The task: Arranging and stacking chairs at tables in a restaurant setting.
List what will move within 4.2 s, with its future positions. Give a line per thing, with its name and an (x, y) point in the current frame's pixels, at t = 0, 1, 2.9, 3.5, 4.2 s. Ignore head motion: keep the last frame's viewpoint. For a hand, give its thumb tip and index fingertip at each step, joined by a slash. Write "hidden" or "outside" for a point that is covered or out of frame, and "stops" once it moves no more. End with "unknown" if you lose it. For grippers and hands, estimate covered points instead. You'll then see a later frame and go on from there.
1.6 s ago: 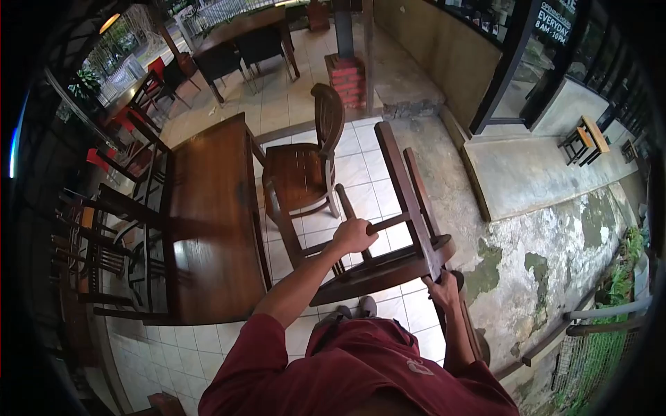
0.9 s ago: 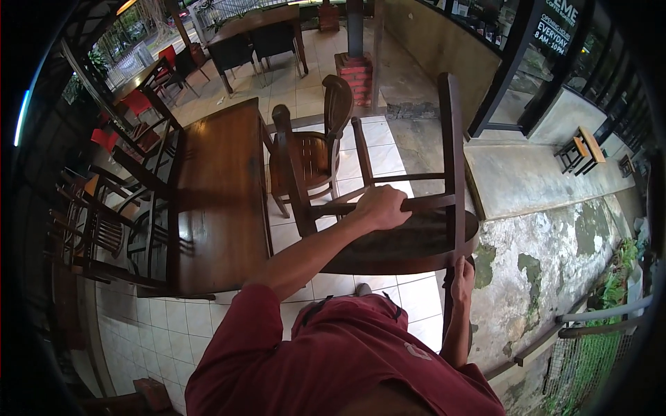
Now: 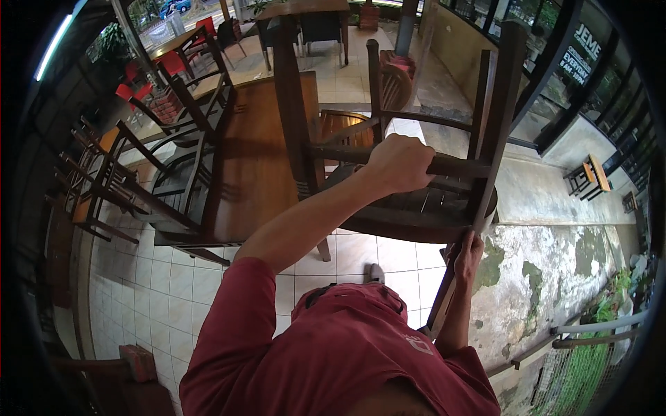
dark wooden slat-back chair: (411, 203) (335, 181) (302, 170) (283, 179) (286, 176)
left hand: (430, 177)/(423, 165) (334, 163)/(326, 155) (308, 220)/(302, 211) (295, 221)/(291, 209) (303, 215)/(286, 209)
right hand: (470, 230)/(458, 240) (391, 197)/(393, 212) (354, 198)/(348, 202) (348, 199)/(346, 196) (348, 194)/(348, 192)

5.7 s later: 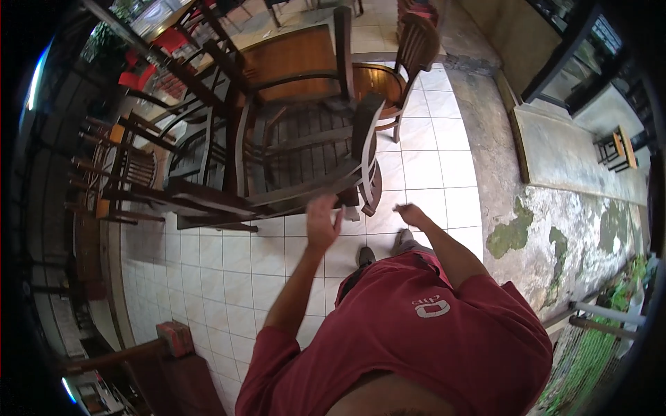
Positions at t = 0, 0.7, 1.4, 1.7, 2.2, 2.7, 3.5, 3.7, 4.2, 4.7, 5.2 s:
dark wooden slat-back chair: (380, 88) (380, 88) (380, 88) (380, 88) (386, 77) (397, 74) (400, 70) (398, 78) (397, 94) (400, 98) (408, 102)
left hand: (346, 209)/(338, 200) (389, 230)/(382, 236) (442, 100)/(427, 87) (439, 82)/(426, 65) (440, 75)/(430, 62) (455, 65)/(441, 54) (425, 71)/(418, 76) (407, 68)/(401, 72) (391, 61)/(386, 65) (394, 68)/(388, 71) (401, 73)/(388, 66)
right hand: (397, 206)/(399, 211) (466, 238)/(462, 239) (480, 182)/(476, 189) (467, 119)/(464, 128) (438, 49)/(439, 58) (446, 41)/(449, 49) (447, 40)/(448, 27) (427, 54)/(425, 49) (407, 46)/(407, 46) (414, 55)/(414, 55) (430, 59)/(432, 61)

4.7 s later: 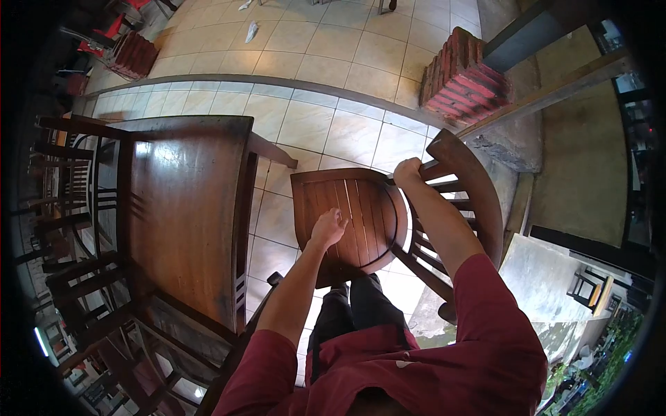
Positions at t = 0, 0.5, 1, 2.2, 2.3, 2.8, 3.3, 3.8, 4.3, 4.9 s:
dark wooden slat-back chair: (354, 220) (358, 236) (361, 255) (360, 267) (360, 267) (358, 267) (394, 241) (409, 257) (392, 269) (398, 213)
left hand: (347, 220)/(338, 211) (354, 233)/(341, 209) (355, 266)/(352, 232) (355, 268)/(343, 240) (355, 270)/(345, 242) (348, 281)/(345, 258) (370, 298)/(362, 277) (417, 272)/(401, 254) (439, 301)/(429, 290) (470, 347)/(469, 334)
right hand: (403, 179)/(404, 173) (421, 213)/(424, 212) (432, 271)/(433, 270) (413, 270)/(417, 268) (410, 270)/(413, 271) (412, 267)/(412, 275) (437, 302)/(442, 298) (447, 333)/(455, 328) (458, 332)/(448, 324) (494, 292)/(482, 278)

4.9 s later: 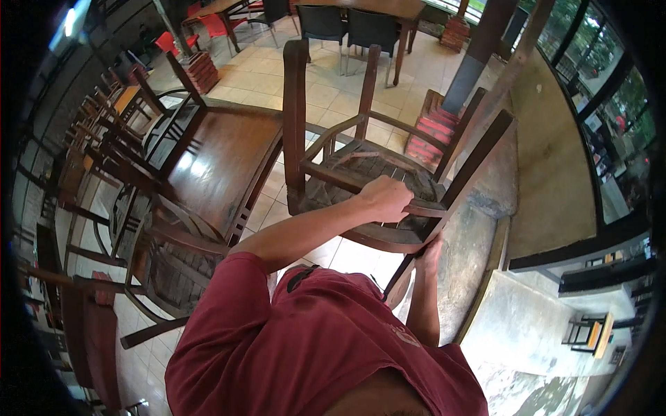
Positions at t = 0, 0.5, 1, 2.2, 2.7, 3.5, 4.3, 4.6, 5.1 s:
dark wooden slat-back chair: (369, 192) (333, 164) (293, 151) (258, 156) (253, 163) (244, 167) stops
left hand: (403, 214)/(400, 203) (363, 180)/(356, 172) (309, 157)/(303, 147) (254, 169)/(252, 163) (226, 187)/(228, 182) (218, 196)/(218, 189) (213, 195)/(212, 192) (212, 193)/(210, 190) (213, 192)/(211, 184)
right hand: (439, 229)/(427, 218) (410, 191)/(397, 182) (364, 160)/(352, 154) (309, 167)/(301, 167) (281, 174)/(280, 182) (268, 188)/(264, 195) (272, 172)/(291, 167) stops

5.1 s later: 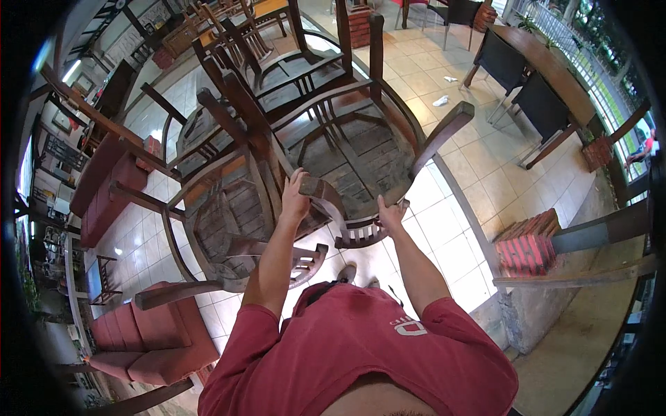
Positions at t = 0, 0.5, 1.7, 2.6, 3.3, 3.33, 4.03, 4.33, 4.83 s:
left hand: (310, 188)/(313, 179) (304, 192)/(308, 180) (346, 211)/(327, 198) (336, 213)/(314, 202) (344, 266)/(340, 263) (344, 273)/(341, 269) (342, 255)/(337, 259) (289, 273)/(285, 270) (260, 224)/(272, 218)
right hand: (380, 197)/(395, 201) (374, 199)/(391, 195) (380, 208)/(389, 202) (375, 207)/(381, 202) (420, 312)/(412, 322) (420, 312)/(413, 323) (400, 241)/(400, 241) (351, 227)/(356, 227) (280, 256)/(287, 232)

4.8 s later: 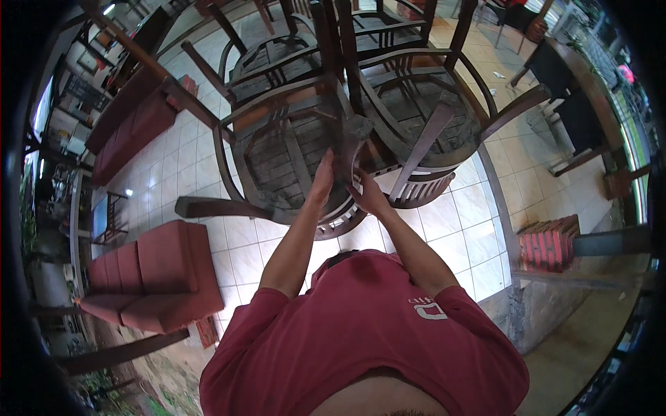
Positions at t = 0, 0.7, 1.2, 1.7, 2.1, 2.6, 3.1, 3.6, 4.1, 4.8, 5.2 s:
dark wooden slat-back chair: (286, 161) (288, 155) (284, 155) (289, 146) (291, 148) (310, 154) (309, 153) (299, 154) (290, 157) stops
dark wooden slat-back chair: (416, 120) (416, 120) (414, 104) (420, 110) (412, 116) (408, 113) (408, 113) (408, 113) (417, 111) (419, 111) (417, 118)
left hand: (329, 152)/(338, 151) (363, 127)/(353, 121) (365, 125)/(347, 113) (368, 118)/(372, 125) (345, 151)/(342, 149) (321, 222)/(320, 197) (322, 221)/(323, 197) (320, 225)/(318, 197) (394, 209)/(391, 188) (409, 158)/(395, 156) (412, 193)/(403, 207)
right hand: (344, 189)/(355, 166) (352, 184)/(363, 173) (393, 183)/(411, 182) (407, 164)/(416, 164) (368, 185)/(390, 168) (356, 179)/(376, 178) (361, 177)/(361, 190) (366, 184)/(367, 191) (438, 158)/(431, 164) (424, 165)/(418, 172) (452, 228)/(444, 235)

